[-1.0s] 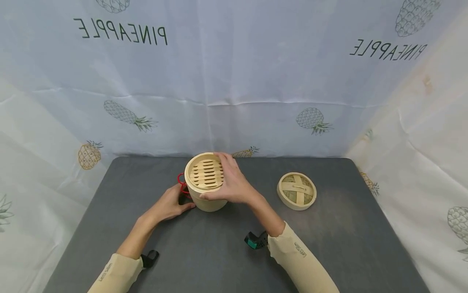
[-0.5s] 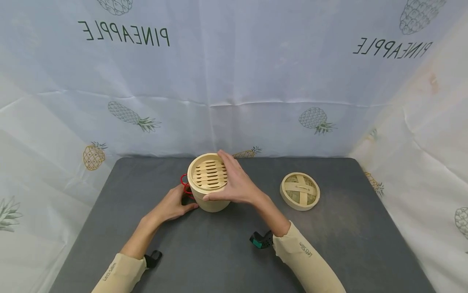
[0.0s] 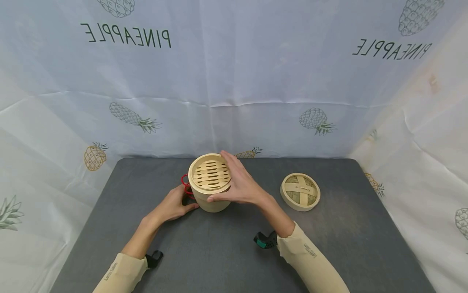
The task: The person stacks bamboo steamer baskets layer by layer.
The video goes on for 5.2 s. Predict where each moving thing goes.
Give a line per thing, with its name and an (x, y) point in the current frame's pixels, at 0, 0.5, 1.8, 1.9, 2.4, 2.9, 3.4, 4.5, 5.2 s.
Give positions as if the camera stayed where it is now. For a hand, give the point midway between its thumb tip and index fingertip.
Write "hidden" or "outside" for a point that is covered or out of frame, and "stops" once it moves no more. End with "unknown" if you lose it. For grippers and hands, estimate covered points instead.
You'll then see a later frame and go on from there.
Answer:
right hand: (213, 174) (219, 173) (245, 182) (246, 183) (255, 187) (268, 190) (280, 190) (297, 190) (301, 190)

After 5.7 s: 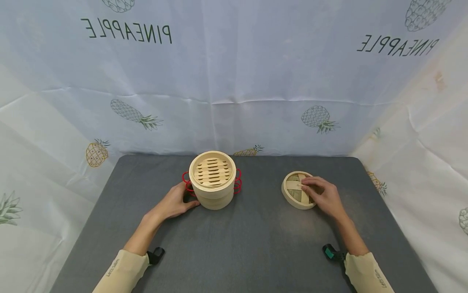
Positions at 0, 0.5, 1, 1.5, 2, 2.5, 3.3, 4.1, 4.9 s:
woven bamboo steamer lid: (301, 189) (301, 189) (300, 189) (298, 185) (295, 180) (291, 177) (289, 174) (284, 172) (278, 168)
right hand: (304, 188) (304, 188) (304, 188) (303, 184) (302, 179) (298, 175) (298, 172) (291, 169) (286, 166)

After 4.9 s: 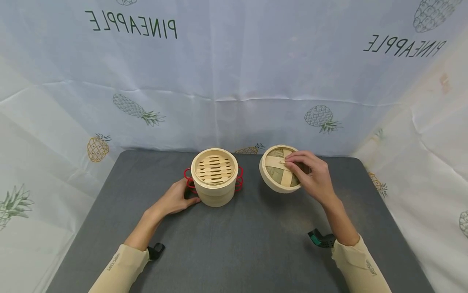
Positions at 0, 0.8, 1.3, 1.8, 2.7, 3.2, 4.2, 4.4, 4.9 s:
woven bamboo steamer lid: (282, 168) (279, 166) (274, 166) (270, 165) (265, 164) (260, 163) (250, 165) (248, 165) (243, 163)
right hand: (288, 165) (286, 164) (281, 164) (276, 162) (271, 161) (265, 160) (254, 163) (252, 162) (247, 160)

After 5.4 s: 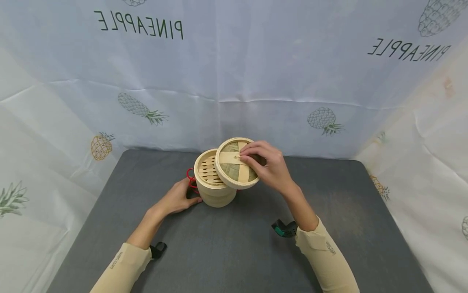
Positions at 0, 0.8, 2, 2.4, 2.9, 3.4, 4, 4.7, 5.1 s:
woven bamboo steamer lid: (238, 162) (230, 160) (221, 161) (218, 163) stops
right hand: (241, 159) (232, 157) (221, 158) (219, 159) stops

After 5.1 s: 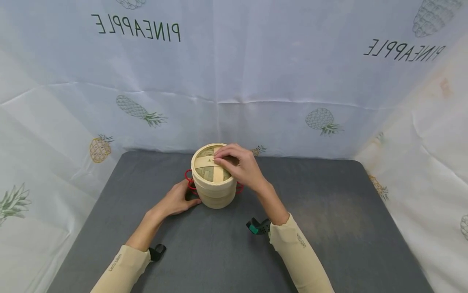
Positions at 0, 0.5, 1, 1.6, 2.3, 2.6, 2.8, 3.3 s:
right hand: (214, 162) (213, 162) (213, 161) (212, 163) (216, 160) (223, 162) (229, 163) (252, 171)

